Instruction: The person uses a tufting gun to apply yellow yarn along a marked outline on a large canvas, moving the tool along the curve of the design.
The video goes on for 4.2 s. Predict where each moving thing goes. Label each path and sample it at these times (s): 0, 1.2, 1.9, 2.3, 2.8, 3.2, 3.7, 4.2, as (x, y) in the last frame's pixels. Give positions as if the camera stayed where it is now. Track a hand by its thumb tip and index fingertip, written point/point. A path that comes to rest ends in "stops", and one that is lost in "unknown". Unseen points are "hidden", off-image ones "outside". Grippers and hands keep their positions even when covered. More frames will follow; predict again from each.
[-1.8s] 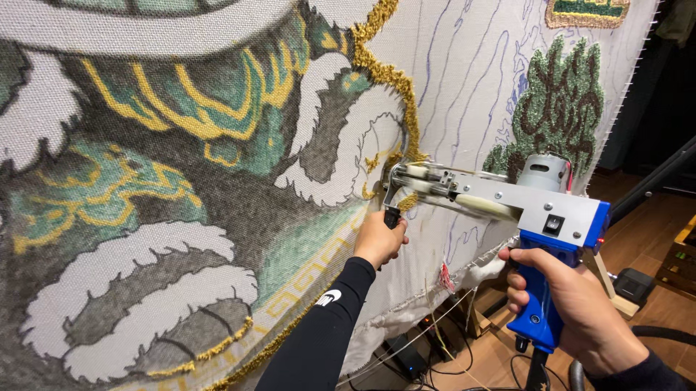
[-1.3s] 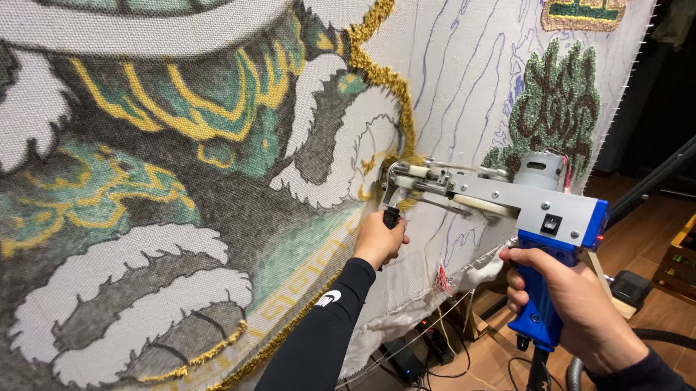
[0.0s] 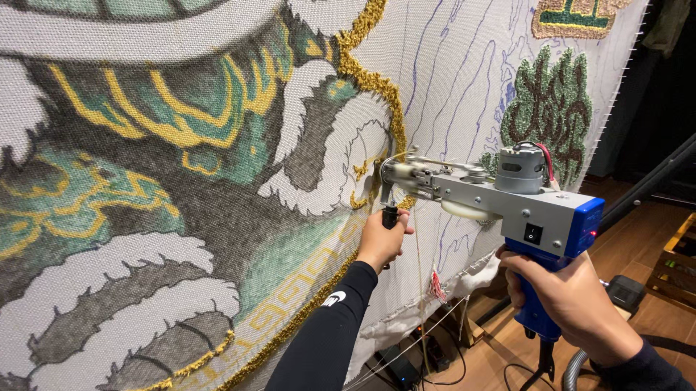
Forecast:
blue and silver tufting gun: (509, 210) (615, 227) (564, 211) (517, 197) (522, 196) (524, 190) (528, 181) (565, 195)
left hand: (406, 215)/(407, 216) (461, 233)/(470, 237) (428, 238)/(429, 245) (400, 217)/(393, 223) (393, 211)/(387, 223) (395, 208)/(391, 218) (404, 197)/(403, 209) (445, 203)/(441, 188)
right hand: (508, 260)/(510, 262) (617, 287)/(584, 279) (570, 265)/(533, 261) (509, 250)/(483, 247) (508, 245)/(492, 246) (510, 238)/(497, 241) (517, 232)/(502, 236) (562, 251)/(562, 257)

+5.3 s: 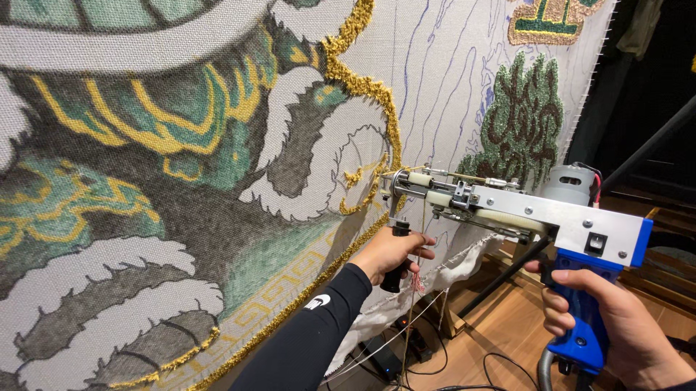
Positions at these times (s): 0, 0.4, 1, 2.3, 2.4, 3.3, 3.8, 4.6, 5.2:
blue and silver tufting gun: (559, 222) (539, 212) (487, 204) (498, 201) (500, 199) (502, 189) (502, 184) (557, 208) (618, 241)
left hand: (423, 238)/(433, 244) (412, 232)/(419, 238) (383, 214)/(377, 222) (380, 209)/(375, 218) (382, 207)/(377, 216) (387, 202)/(384, 211) (396, 196)/(389, 204) (444, 199)/(452, 200) (473, 234)/(481, 235)
right hand: (562, 274)/(533, 268) (539, 265)/(513, 259) (480, 256)/(460, 254) (485, 249)/(470, 251) (485, 247)/(470, 250) (489, 237)/(471, 239) (494, 231)/(478, 233) (555, 263)/(555, 262) (616, 294)/(600, 284)

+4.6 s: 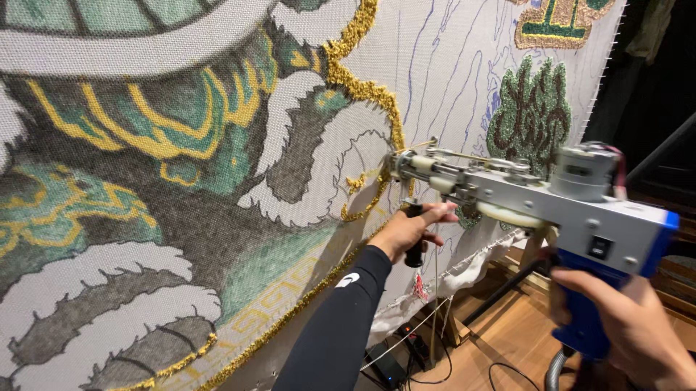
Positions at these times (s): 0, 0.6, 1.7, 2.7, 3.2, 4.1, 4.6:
blue and silver tufting gun: (562, 217) (628, 251) (554, 239) (487, 225) (489, 220) (501, 206) (607, 215)
left hand: (444, 207)/(453, 207) (475, 243)/(483, 244) (421, 247)/(417, 255) (337, 221)/(334, 222) (340, 210)/(340, 212) (380, 208)/(368, 209) (450, 228)/(458, 231)
right hand: (560, 275)/(560, 274) (626, 308)/(609, 296) (559, 300)/(528, 289) (467, 264)/(449, 266) (470, 256)/(451, 258) (488, 260)/(477, 260) (604, 280)/(589, 286)

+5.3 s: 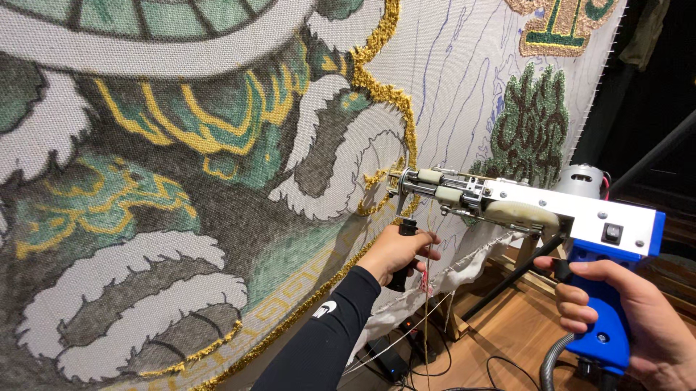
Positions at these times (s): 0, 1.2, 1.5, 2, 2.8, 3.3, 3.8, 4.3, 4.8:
blue and silver tufting gun: (573, 214) (512, 202) (513, 200) (521, 197) (528, 193) (572, 209) (608, 220) (604, 258) (584, 264)
left hand: (431, 238)/(437, 242) (388, 212)/(382, 218) (386, 211)/(383, 219) (394, 210)/(389, 221) (417, 200)/(412, 208) (460, 213)/(463, 210) (474, 217)/(475, 219) (466, 263)/(482, 258) (463, 261)/(467, 265)
right hand: (579, 269)/(543, 267) (501, 241)/(481, 244) (501, 240)/(484, 243) (509, 240)/(490, 243) (520, 242)/(500, 239) (572, 265)/(573, 269) (601, 279)/(587, 274) (656, 286)/(593, 296) (637, 282)/(563, 300)

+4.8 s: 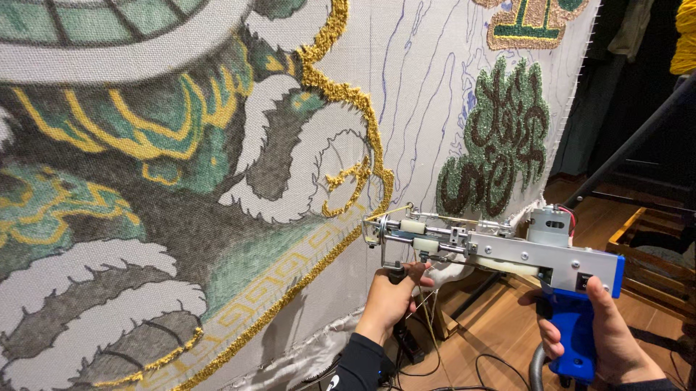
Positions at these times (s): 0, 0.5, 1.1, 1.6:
blue and silver tufting gun: (544, 263) (540, 258) (553, 266) (567, 270)
left hand: (422, 263)/(430, 267) (418, 264)/(424, 264) (425, 268)/(430, 271) (436, 274)/(441, 276)
right hand: (597, 281)/(527, 300) (580, 270)/(525, 294) (587, 278)/(540, 299) (604, 283)/(544, 304)

